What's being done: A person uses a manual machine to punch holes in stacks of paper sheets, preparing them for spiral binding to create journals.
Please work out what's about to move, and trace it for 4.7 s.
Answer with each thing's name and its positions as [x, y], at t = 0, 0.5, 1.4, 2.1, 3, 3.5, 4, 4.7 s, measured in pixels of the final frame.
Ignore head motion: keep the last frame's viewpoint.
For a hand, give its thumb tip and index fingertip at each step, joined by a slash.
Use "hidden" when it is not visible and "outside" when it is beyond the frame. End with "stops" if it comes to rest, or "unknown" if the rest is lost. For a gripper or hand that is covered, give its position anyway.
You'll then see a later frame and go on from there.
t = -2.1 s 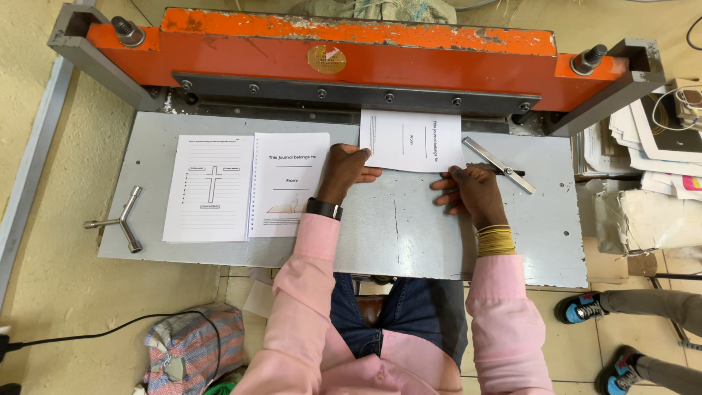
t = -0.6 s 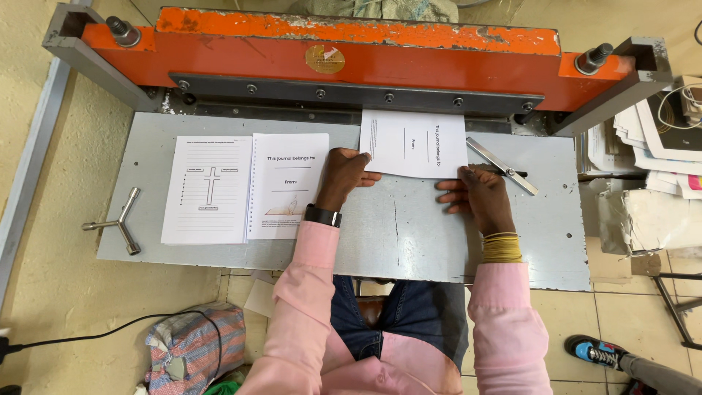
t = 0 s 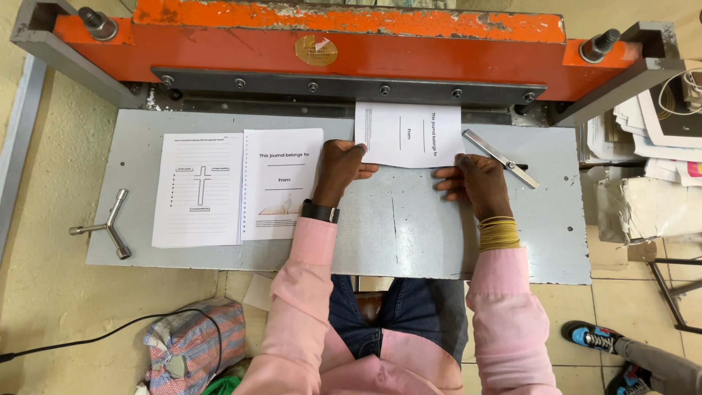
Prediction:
punched paper stack with text title page and lined back: [409, 135] [408, 136] [409, 133] [412, 133] [411, 134] [414, 148] [413, 162] [529, 264]
left hand: [365, 145]/[367, 149] [365, 150]/[364, 152] [365, 146]/[364, 148] [365, 146]/[365, 149] [364, 146]/[364, 148] [368, 169]/[376, 173] [369, 191]/[381, 199] [536, 364]/[535, 336]
right hand: [459, 156]/[451, 166] [459, 159]/[451, 169] [460, 156]/[450, 165] [463, 155]/[453, 162] [461, 155]/[453, 162] [461, 173]/[459, 166] [460, 214]/[455, 207] [499, 295]/[492, 310]

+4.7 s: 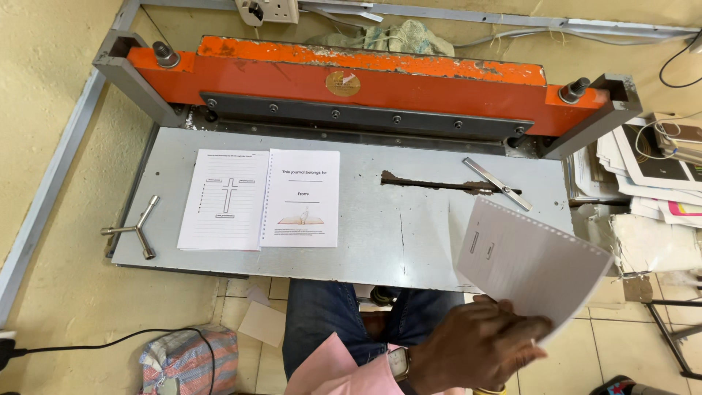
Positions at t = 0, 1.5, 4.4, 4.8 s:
punched paper stack with text title page and lined back: [529, 267] [504, 258] stops
punched paper stack with open-book picture: [301, 197] [357, 291] hidden hidden
left hand: [539, 350]/[537, 324] [357, 238]/[342, 227] [248, 250]/[243, 231] [239, 246]/[244, 235]
right hand: [502, 302]/[496, 317] [375, 326]/[366, 357] unknown

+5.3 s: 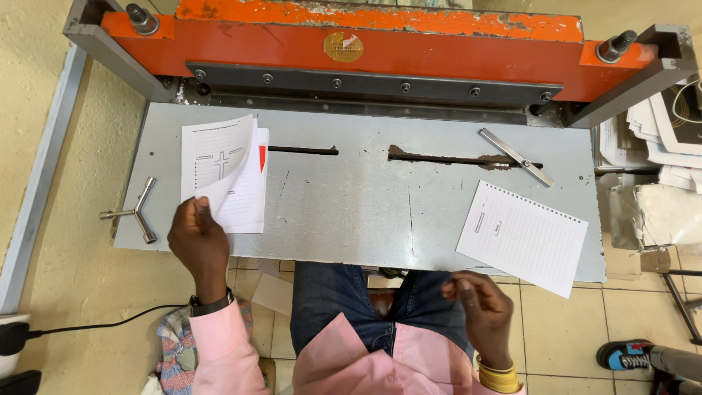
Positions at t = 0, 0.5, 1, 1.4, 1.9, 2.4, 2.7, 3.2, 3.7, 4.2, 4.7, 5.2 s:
punched paper stack with text title page and lined back: [522, 237] [522, 237] [522, 237] [523, 237] [557, 242] stops
batch of lined sheets with cross drawing: [219, 167] [389, 252] [376, 270] [371, 269] [371, 260] [411, 248] [416, 237] [420, 233] [448, 226] [422, 226] [437, 257] [425, 283]
left hand: [200, 201]/[207, 205] [356, 300]/[369, 300] [347, 289]/[354, 275] [340, 279]/[345, 268] [332, 269]/[335, 259] [362, 241]/[365, 239] [372, 231]/[375, 224] [432, 238]/[437, 247] [395, 219]/[412, 205] [388, 218]/[394, 210] [396, 237]/[413, 232] [363, 262]/[372, 252]
right hand: [462, 285]/[454, 277] [396, 290]/[371, 311] [376, 300]/[390, 334] [548, 273]/[518, 286] [561, 279]/[537, 310] [457, 257]/[454, 243] [466, 246]/[464, 238] [461, 251]/[459, 241] [462, 237]/[455, 234] [434, 233]/[443, 259] [483, 281]/[469, 259] [480, 271]/[487, 289]

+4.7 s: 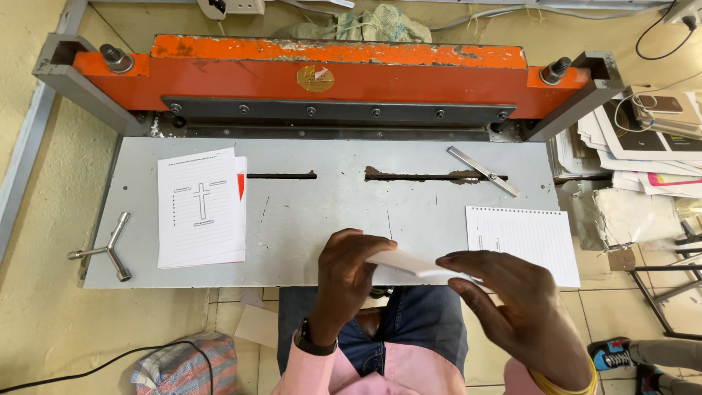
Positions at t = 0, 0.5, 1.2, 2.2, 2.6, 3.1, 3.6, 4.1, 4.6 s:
batch of lined sheets with cross drawing: [415, 267] [406, 293] [405, 254] [447, 247] [407, 238] [411, 236] [425, 243] [437, 261] [401, 250]
left hand: [376, 251]/[392, 245] [346, 278]/[354, 268] [362, 246]/[362, 242] [421, 244]/[423, 232] [385, 231]/[384, 224] [383, 231]/[383, 230] [381, 233]/[388, 231] [364, 264]/[358, 244] [367, 250]/[366, 241]
right hand: [460, 286]/[445, 266] [458, 278]/[466, 296] [447, 254]/[445, 249] [457, 258]/[456, 224] [425, 243]/[429, 267] [413, 245]/[409, 242] [455, 254]/[446, 237] [494, 253]/[492, 251] [441, 250]/[441, 240]

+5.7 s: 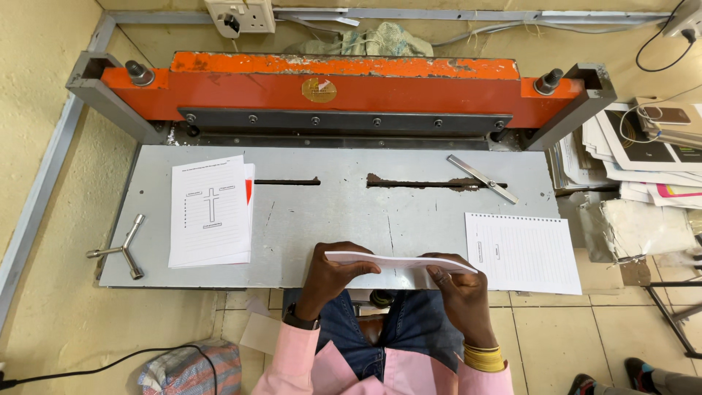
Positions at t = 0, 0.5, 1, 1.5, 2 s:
batch of lined sheets with cross drawing: [401, 262] [422, 259] [407, 253] [403, 256] [401, 256]
left hand: [381, 272]/[370, 261] [357, 270]/[358, 262] [356, 250]/[360, 242] [370, 255]/[367, 251] [368, 255]/[366, 250]
right hand: [431, 265]/[425, 270] [447, 264]/[454, 291] [439, 263]/[436, 256] [441, 261]/[437, 256] [431, 263]/[456, 295]

